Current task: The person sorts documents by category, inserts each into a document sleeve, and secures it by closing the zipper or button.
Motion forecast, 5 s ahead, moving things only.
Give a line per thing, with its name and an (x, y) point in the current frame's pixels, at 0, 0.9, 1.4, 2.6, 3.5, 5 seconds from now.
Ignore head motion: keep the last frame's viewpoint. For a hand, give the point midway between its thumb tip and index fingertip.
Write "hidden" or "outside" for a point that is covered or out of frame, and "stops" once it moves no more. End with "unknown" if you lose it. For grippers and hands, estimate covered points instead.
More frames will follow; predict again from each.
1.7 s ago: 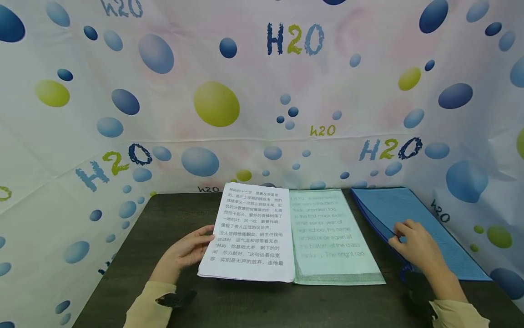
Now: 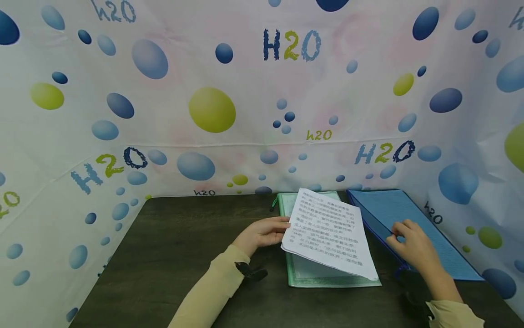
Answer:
white printed paper stack: (330, 232) (341, 225) (347, 223) (358, 227) (367, 227) (389, 222)
left hand: (293, 222) (307, 215) (312, 217) (327, 225) (344, 227) (366, 229)

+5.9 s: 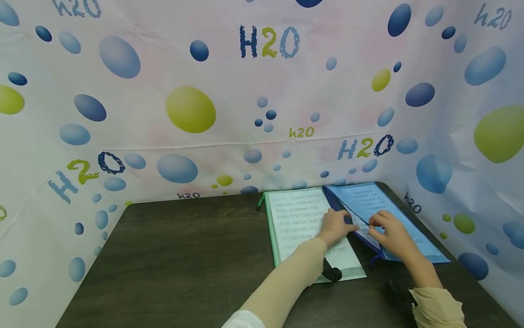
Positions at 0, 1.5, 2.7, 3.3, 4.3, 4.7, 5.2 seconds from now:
white printed paper stack: (377, 212) (376, 214) (376, 214) (378, 217) (381, 216) (383, 217) (387, 217)
left hand: (356, 224) (384, 260) (387, 252) (386, 246) (377, 244) (372, 234) (369, 225)

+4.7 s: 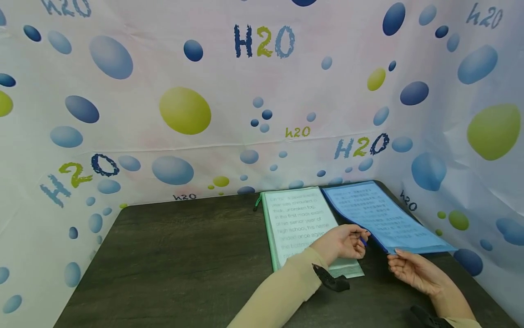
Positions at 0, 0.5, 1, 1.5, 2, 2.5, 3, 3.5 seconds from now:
white printed paper stack: (380, 215) (384, 215) (385, 214) (386, 215) (384, 217) (386, 218) (389, 221) (395, 223)
blue zippered document sleeve: (381, 216) (385, 216) (386, 215) (386, 216) (384, 218) (386, 219) (389, 222) (395, 224)
left hand: (370, 233) (367, 223) (359, 213) (346, 203) (336, 199) (331, 196) (322, 195) (320, 197)
right hand: (394, 254) (397, 254) (398, 256) (399, 257) (402, 259) (410, 261) (420, 261) (429, 258)

